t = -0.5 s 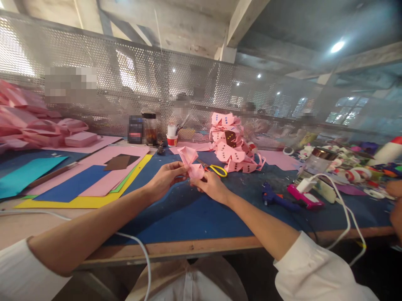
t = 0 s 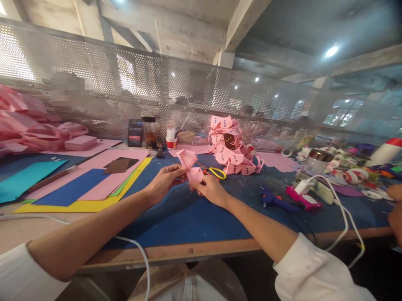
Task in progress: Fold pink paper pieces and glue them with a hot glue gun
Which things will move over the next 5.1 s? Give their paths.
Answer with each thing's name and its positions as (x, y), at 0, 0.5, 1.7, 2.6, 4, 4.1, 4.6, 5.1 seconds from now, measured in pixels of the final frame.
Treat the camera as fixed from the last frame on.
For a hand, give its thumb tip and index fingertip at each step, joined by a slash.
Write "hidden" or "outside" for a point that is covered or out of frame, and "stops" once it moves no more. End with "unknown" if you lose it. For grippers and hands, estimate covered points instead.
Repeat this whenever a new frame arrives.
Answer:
folded pink paper piece: (190, 167) (191, 168) (190, 169) (189, 168) (200, 177) (198, 178) (195, 176) (199, 168)
left hand: (188, 169)/(187, 174) (187, 167)/(186, 173) (189, 167)/(188, 174) (188, 167)/(184, 173) (195, 176)/(197, 179) (196, 179)/(196, 180) (196, 182)/(197, 184) (182, 165)/(184, 166)
right hand: (189, 181)/(192, 191) (188, 183)/(190, 192) (187, 184)/(190, 194) (199, 172)/(190, 191) (207, 163)/(206, 167) (208, 162)/(206, 168) (198, 174)/(192, 177) (205, 164)/(201, 166)

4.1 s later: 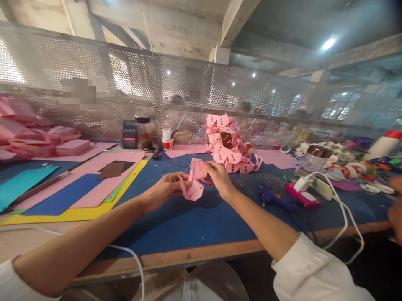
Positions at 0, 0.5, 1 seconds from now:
folded pink paper piece: (194, 180) (191, 178) (195, 170)
left hand: (192, 181)/(193, 182) (192, 184)/(193, 187) (177, 167)/(180, 167)
right hand: (204, 163)/(203, 169) (194, 176)/(188, 179) (201, 166)/(198, 168)

